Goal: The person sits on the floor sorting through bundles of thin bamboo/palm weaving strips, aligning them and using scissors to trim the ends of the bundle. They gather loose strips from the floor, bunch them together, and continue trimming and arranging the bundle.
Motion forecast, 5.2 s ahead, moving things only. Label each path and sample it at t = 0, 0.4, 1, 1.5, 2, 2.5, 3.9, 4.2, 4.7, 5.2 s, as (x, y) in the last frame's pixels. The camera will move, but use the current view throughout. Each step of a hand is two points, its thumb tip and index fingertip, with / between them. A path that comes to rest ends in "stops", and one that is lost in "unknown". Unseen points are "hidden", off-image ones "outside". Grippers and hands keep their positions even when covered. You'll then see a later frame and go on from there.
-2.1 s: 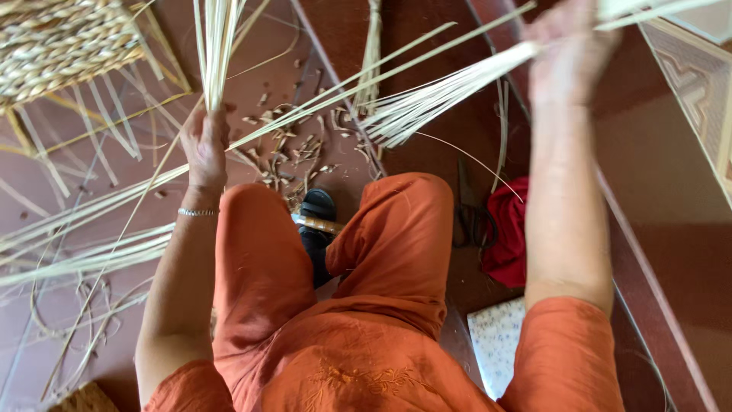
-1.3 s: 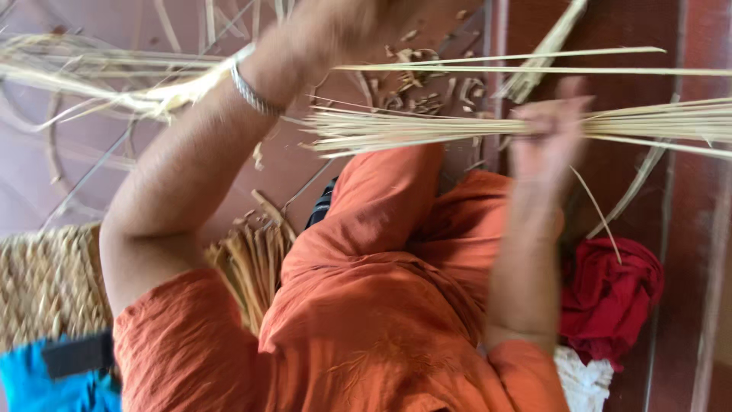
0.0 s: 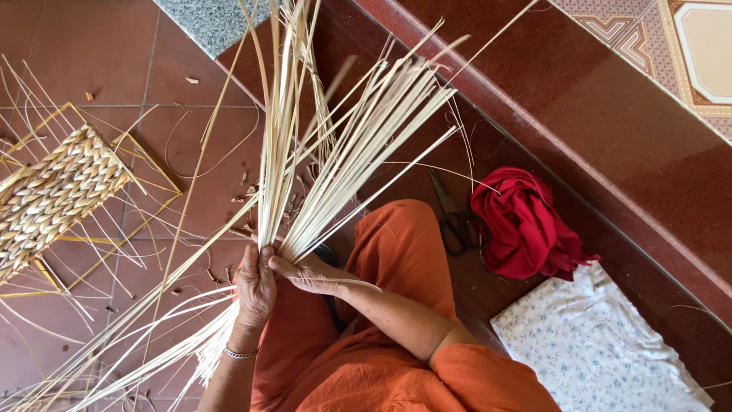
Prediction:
bundle of pale weaving strips: (272, 261) (254, 257) (245, 258) (237, 254) (215, 252) (238, 248) (237, 231) (235, 223) (220, 190) (197, 147)
single thin pale strip: hidden hidden (494, 80) (581, 74) (582, 117) (569, 192) (612, 101) stops
left hand: (268, 250)/(271, 245) (249, 255)/(251, 258) (239, 256)/(241, 260) (235, 254)/(237, 259) (210, 252)/(210, 264) (235, 250)/(231, 265) (224, 237)/(220, 232) (220, 230)/(216, 225) (203, 201)/(198, 191) (175, 159)/(169, 150)
right hand: (273, 263)/(257, 240) (367, 182)/(360, 173) (470, 87)/(461, 92) (618, 64)/(612, 62) (696, 137)/(697, 135) (650, 217)/(642, 219) outside outside outside outside

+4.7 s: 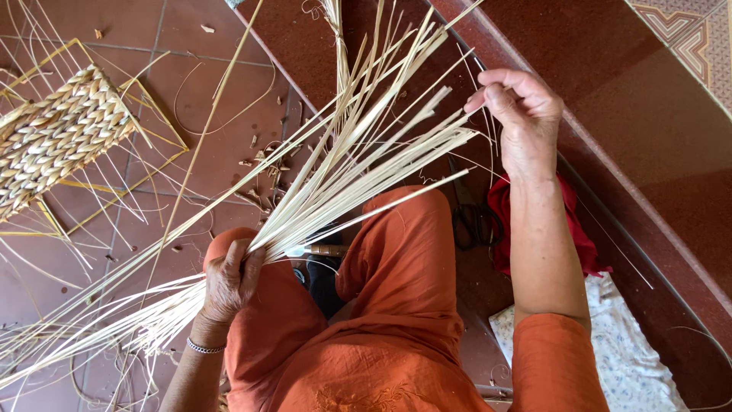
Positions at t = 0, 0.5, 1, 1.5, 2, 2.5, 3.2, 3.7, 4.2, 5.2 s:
bundle of pale weaving strips: (270, 243) (264, 226) (242, 205) (251, 186) (251, 142) (277, 200) (293, 237) (293, 250) (318, 237) (312, 235)
left hand: (259, 250)/(256, 242) (251, 235)/(247, 227) (235, 211)/(229, 200) (228, 204)/(234, 191) (207, 187)/(217, 177) (229, 236)/(234, 229) (243, 258)/(249, 253) (261, 267)/(262, 259) (321, 265)/(310, 222) (312, 254)/(303, 230)
right hand: (485, 87)/(482, 83) (512, 42)/(482, 43) (396, 172)/(378, 118) (377, 71)/(339, 58) outside (465, 84)/(370, 29) (376, 166)/(346, 151) (394, 162)/(375, 206) (375, 175)/(352, 207) (575, 50)/(478, 21)

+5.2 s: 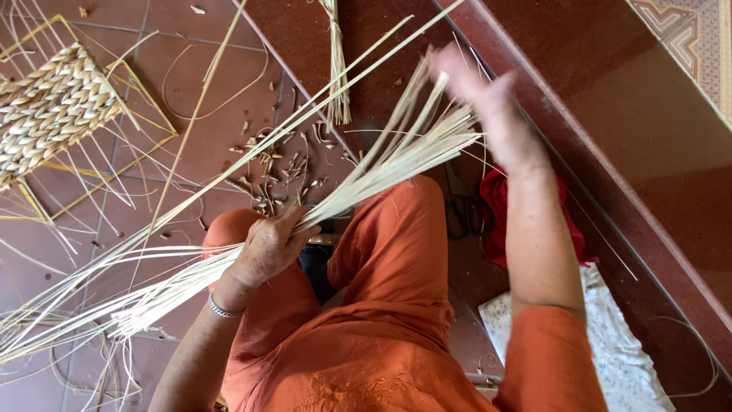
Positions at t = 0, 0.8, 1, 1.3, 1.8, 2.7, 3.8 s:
bundle of pale weaving strips: (315, 215) (271, 212) (244, 207) (238, 187) (239, 165) (253, 174) (239, 183)
left hand: (314, 231)/(307, 211) (344, 177)/(341, 158) (324, 199)/(305, 182) (226, 234)/(217, 234) (116, 259)/(119, 251) (147, 222)/(140, 218) (179, 189)/(188, 170)
right hand: (513, 80)/(453, 48) (351, 166)/(329, 150) (359, 155)/(360, 158) (359, 143)/(364, 137) (386, 122)/(393, 114) (399, 119)/(399, 116) (403, 116)/(398, 114)

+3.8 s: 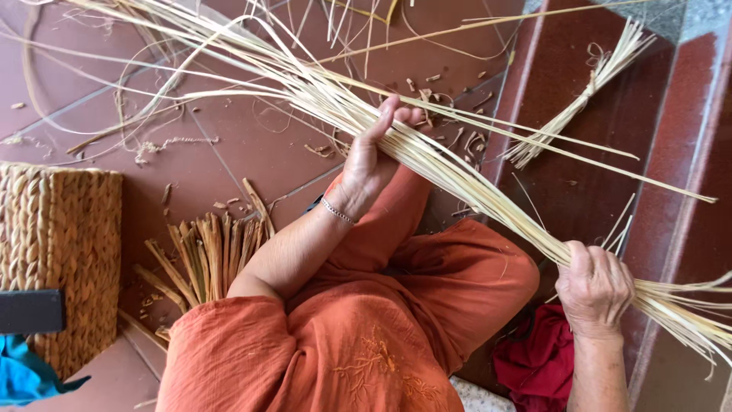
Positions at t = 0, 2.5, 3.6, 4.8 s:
bundle of pale weaving strips: (417, 151) outside (393, 244) (478, 233)
left hand: (384, 111)/(393, 98) outside (369, 229)/(403, 222) (469, 246)/(462, 240)
right hand: (573, 246)/(575, 244) (638, 328)/(660, 219) (515, 225)/(476, 188) unknown

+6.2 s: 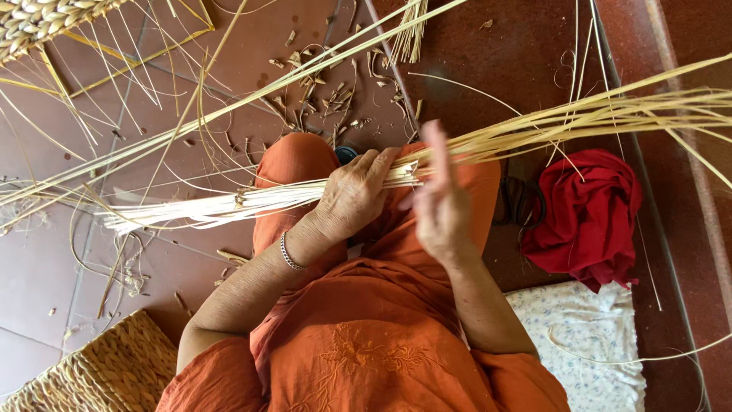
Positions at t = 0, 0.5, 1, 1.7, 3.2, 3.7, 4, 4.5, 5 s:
bundle of pale weaving strips: (400, 171) (391, 168) (385, 141) (379, 126) (369, 138) stops
black-handled scissors: (517, 192) (517, 192) (517, 192) (524, 189) (412, 211) (425, 212) (415, 225) (424, 220) (420, 228)
left hand: (389, 184)/(394, 148) (389, 180)/(392, 152) (378, 149)/(370, 152) (376, 135)/(377, 141) (370, 151)/(370, 155) (368, 150)/(366, 153) (370, 147)/(371, 150) stops
right hand: (421, 178)/(426, 137) (400, 179)/(413, 138) (496, 182)/(488, 176) (514, 201)/(536, 191) (398, 224)/(417, 186) (406, 228)/(427, 187) (398, 239)/(420, 194) (403, 237)/(422, 199) (400, 241)/(421, 202)

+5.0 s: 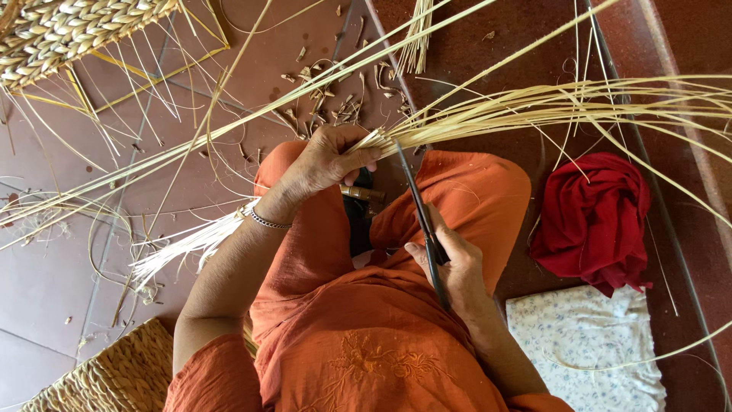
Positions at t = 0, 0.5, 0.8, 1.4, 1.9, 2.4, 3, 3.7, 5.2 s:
black-handled scissors: (427, 229) (426, 230) (419, 236) (412, 197) (410, 193) (404, 193) stops
left hand: (377, 154)/(379, 154) (376, 156)/(376, 156) (376, 153)/(372, 158) (381, 162)/(382, 163) (384, 164)/(384, 164) (381, 164)/(376, 162) (379, 159)/(382, 165) (377, 161)/(379, 165) (375, 161)/(373, 171)
right hand: (408, 244)/(427, 205) (411, 249)/(429, 208) (424, 267)/(412, 231) (410, 214)/(402, 178) (400, 206)/(392, 185) (414, 214)/(389, 182) (412, 209)/(392, 183) (412, 215)/(394, 181) (385, 207)/(393, 194)

